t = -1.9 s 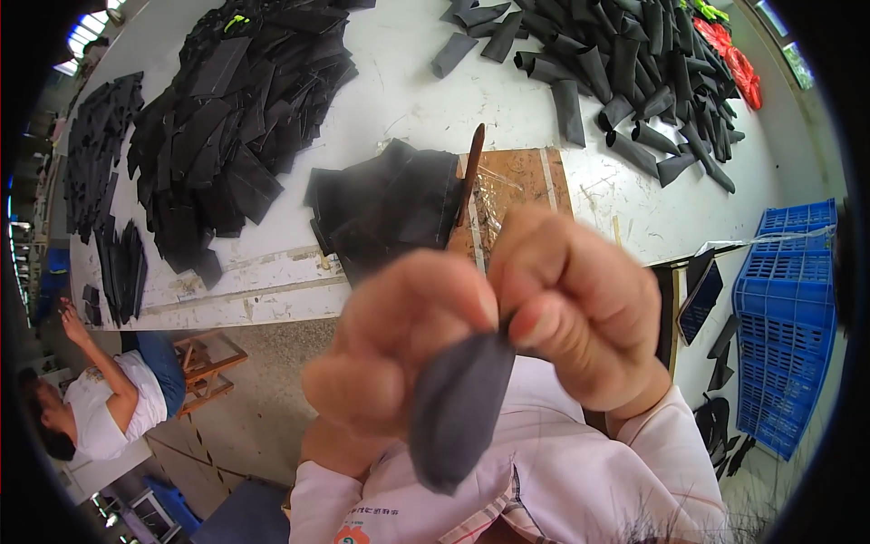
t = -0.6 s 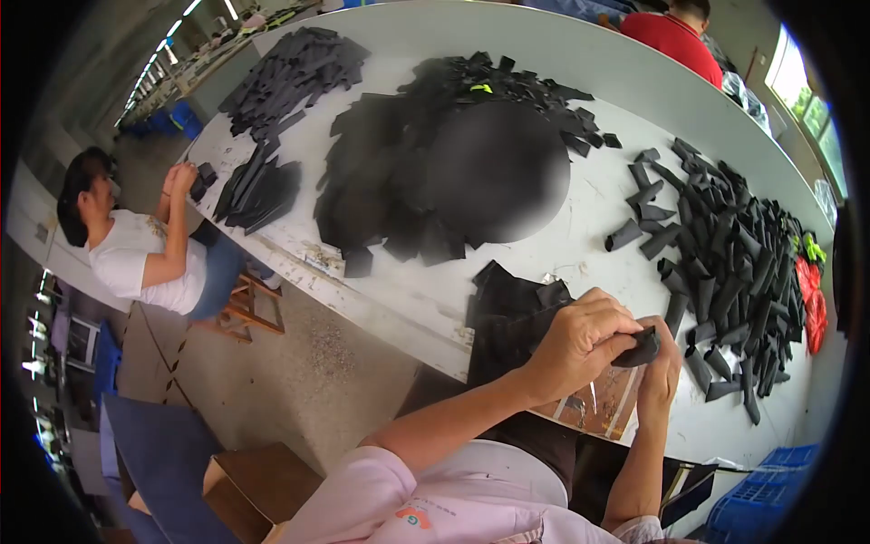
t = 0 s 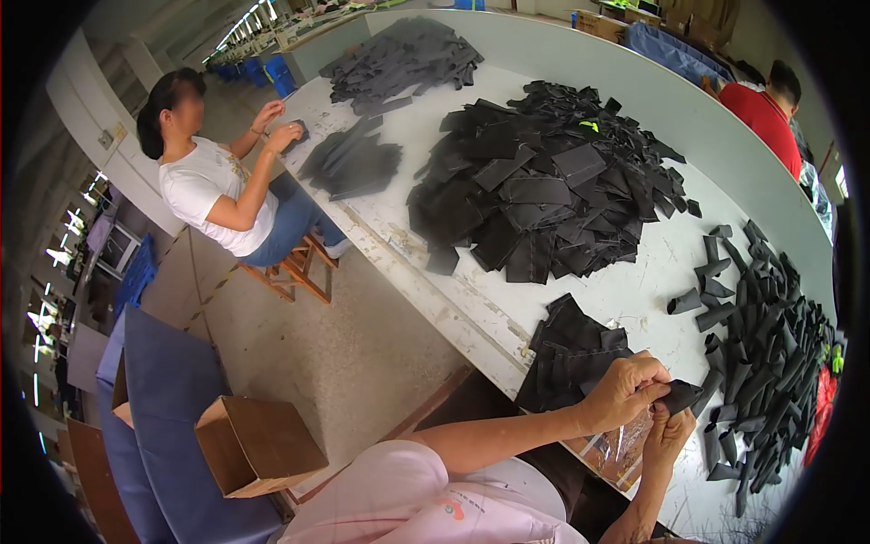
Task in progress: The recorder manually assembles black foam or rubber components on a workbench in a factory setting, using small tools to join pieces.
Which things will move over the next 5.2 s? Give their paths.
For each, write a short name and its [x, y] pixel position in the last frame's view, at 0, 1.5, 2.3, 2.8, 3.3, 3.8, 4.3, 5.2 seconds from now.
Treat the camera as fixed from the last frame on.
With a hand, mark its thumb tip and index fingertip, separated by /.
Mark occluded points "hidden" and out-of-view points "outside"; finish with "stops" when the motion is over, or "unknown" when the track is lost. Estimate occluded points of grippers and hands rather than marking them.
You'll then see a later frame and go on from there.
black fabric sleeve: [680, 396] [682, 389] [678, 388] [681, 408] [626, 399] [628, 403] [602, 390] [616, 406]
left hand: [664, 390]/[661, 385] [666, 390]/[660, 388] [665, 382]/[662, 377] [665, 393]/[665, 387] [656, 396]/[669, 385] [660, 397]/[666, 392] [649, 384]/[646, 385] [668, 402]/[671, 402]
right hand: [656, 403]/[654, 406] [660, 399]/[658, 402] [653, 401]/[662, 402] [653, 407]/[657, 421] [629, 412]/[644, 411] [629, 410]/[635, 407] [619, 410]/[629, 413] [627, 413]/[635, 412]

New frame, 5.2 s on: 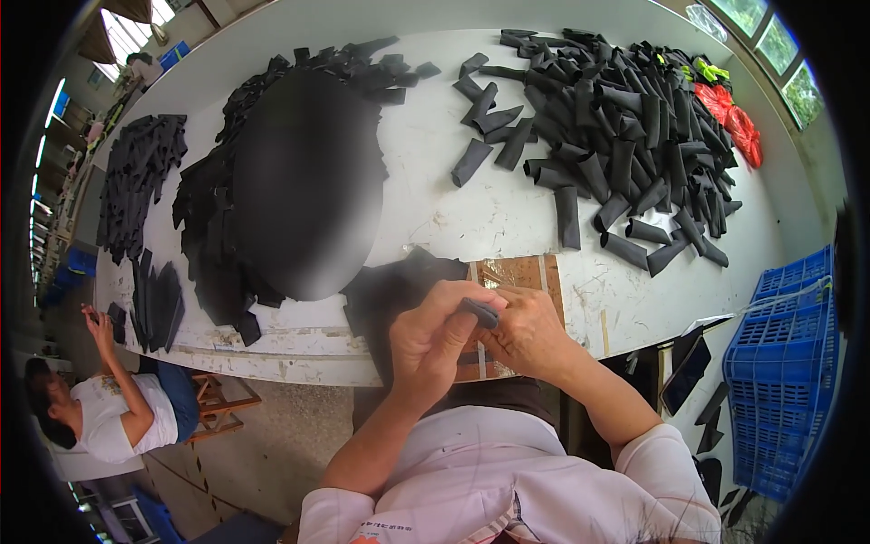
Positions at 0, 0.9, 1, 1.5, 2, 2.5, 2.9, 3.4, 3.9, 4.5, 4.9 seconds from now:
black fabric sleeve: [478, 313] [480, 314] [474, 314] [507, 312] [617, 214] stops
black fabric sleeve: hidden hidden hidden hidden hidden [357, 282] [357, 282] [357, 282] [374, 275] [337, 289] [370, 379]
left hand: [481, 312]/[490, 303] [427, 307]/[443, 298] [431, 304]/[444, 292] [431, 325]/[430, 306] outside outside outside [375, 320]/[362, 297] [385, 293]/[381, 293] [333, 303]/[337, 315] [360, 365]/[368, 376]
right hand: [476, 327]/[484, 321] [478, 327]/[490, 319] [475, 322]/[488, 318] [489, 333]/[497, 316] [539, 290]/[535, 289] [520, 320]/[523, 315] [518, 319]/[524, 311] [521, 312]/[525, 309] [525, 309]/[531, 308] stops

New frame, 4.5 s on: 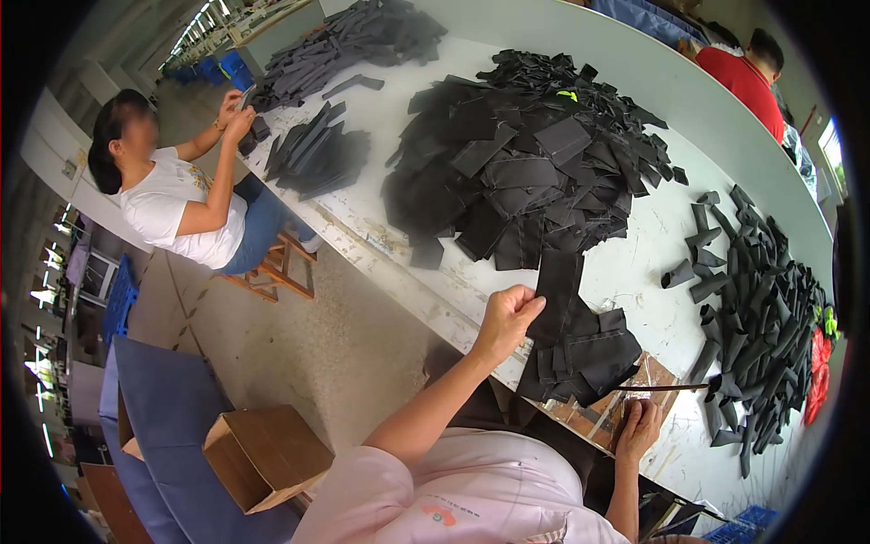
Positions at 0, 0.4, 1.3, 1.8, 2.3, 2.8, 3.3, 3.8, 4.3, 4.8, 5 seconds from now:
black fabric sleeve: [556, 294] [529, 382] [545, 417] [583, 450] [592, 419] [599, 430] [609, 414] [606, 401] [629, 380] [618, 379] [609, 379]
left hand: [542, 301]/[536, 312] [527, 365]/[523, 377] [543, 406]/[525, 420] [584, 443]/[559, 448] [570, 416]/[568, 409] [584, 420]/[586, 425] [587, 419]/[588, 415] [590, 404]/[594, 390] [597, 405]/[604, 397] [596, 405]/[604, 396] [598, 404]/[600, 389]
right hand: [641, 405]/[641, 406] [642, 404]/[642, 405] [644, 400]/[644, 400] [604, 446]/[602, 430] [585, 426]/[595, 420] [605, 439]/[612, 425] [578, 453]/[610, 425] [600, 420]/[609, 410] [608, 419]/[614, 413] [606, 415]/[613, 407] [610, 414]/[615, 405]

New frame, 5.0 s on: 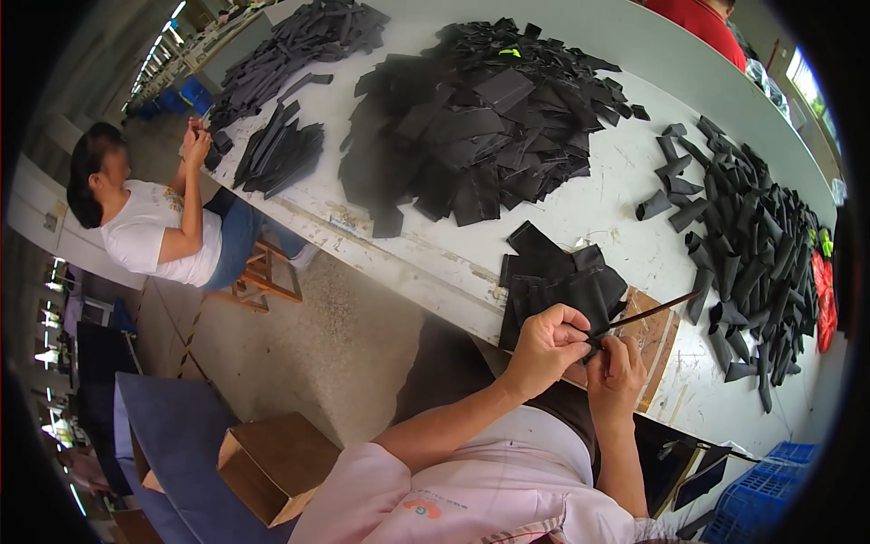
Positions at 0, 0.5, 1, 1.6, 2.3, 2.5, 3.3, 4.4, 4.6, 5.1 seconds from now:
black fabric sleeve: [591, 316] [596, 332] [618, 378] [611, 351] [605, 390] [603, 382] [595, 409] [667, 299] [676, 276] [662, 304]
left hand: [585, 345]/[584, 328] [581, 341]/[589, 325] [596, 391]/[634, 359] [601, 345]/[610, 338] [592, 411]/[620, 390] [593, 387]/[608, 368] [604, 388]/[615, 368] [644, 286]/[642, 276] [650, 255]/[654, 252] [640, 296]/[641, 282]
right hand: [602, 355]/[605, 343] [605, 355]/[602, 357] [636, 359]/[625, 354] [632, 343]/[628, 350] [615, 373]/[608, 362] [614, 372]/[608, 362] [619, 399]/[609, 408] [663, 292]/[657, 296] [676, 275]/[667, 281] [656, 300]/[652, 296]

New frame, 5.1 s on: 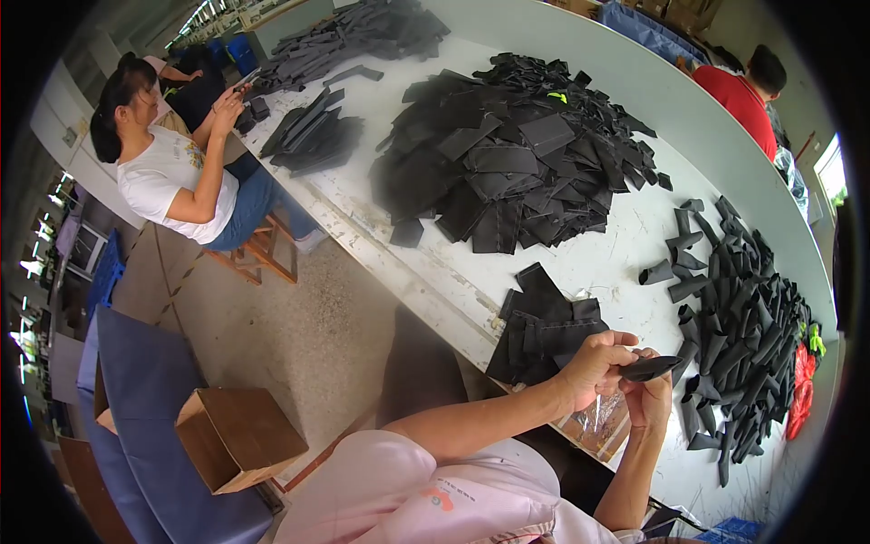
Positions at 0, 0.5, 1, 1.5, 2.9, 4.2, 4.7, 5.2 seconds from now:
black fabric sleeve: [648, 367] [650, 376] [660, 378] [630, 363] [625, 374] [686, 314] stops
left hand: [630, 356]/[633, 344] [633, 361]/[637, 351] [651, 376]/[662, 364] [628, 357]/[628, 353] [660, 365]/[665, 361] [535, 282]/[525, 267] [523, 265]/[514, 245] [525, 262]/[518, 245]
right hand: [643, 363]/[640, 358] [640, 364]/[636, 361] [661, 373]/[656, 375] [622, 374]/[634, 373] [612, 380]/[623, 374] [652, 368]/[636, 377] [638, 368]/[631, 375] [640, 368]/[634, 375]

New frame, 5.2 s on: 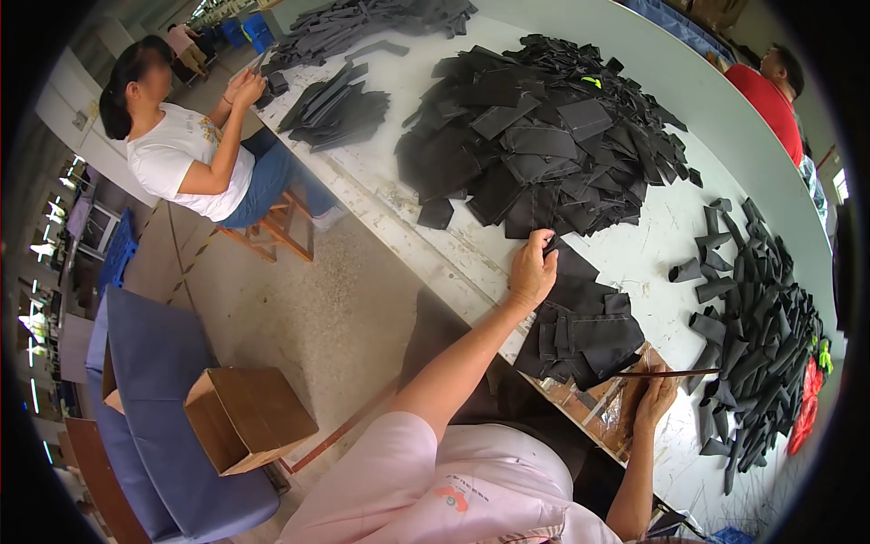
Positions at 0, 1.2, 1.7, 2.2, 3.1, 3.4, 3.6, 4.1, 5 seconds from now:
black fabric sleeve: [571, 265] [576, 270] [567, 250] [552, 261] [586, 386] [572, 388] [565, 391] [563, 401] [579, 384]
left hand: [556, 252]/[549, 233] [557, 265]/[556, 245] [549, 245]/[546, 240] [514, 277]/[518, 271] [568, 386]/[565, 392] [565, 379]/[557, 388] [552, 378]/[553, 383] [550, 381]/[548, 380] [557, 394]/[555, 385]
right hand: [663, 368]/[656, 375] [665, 373]/[658, 382] [662, 371]/[656, 380] [667, 387]/[655, 395] [572, 393]/[590, 402] [565, 408]/[579, 410] [567, 409]/[578, 409] [557, 404]/[568, 394] [566, 411]/[577, 398]

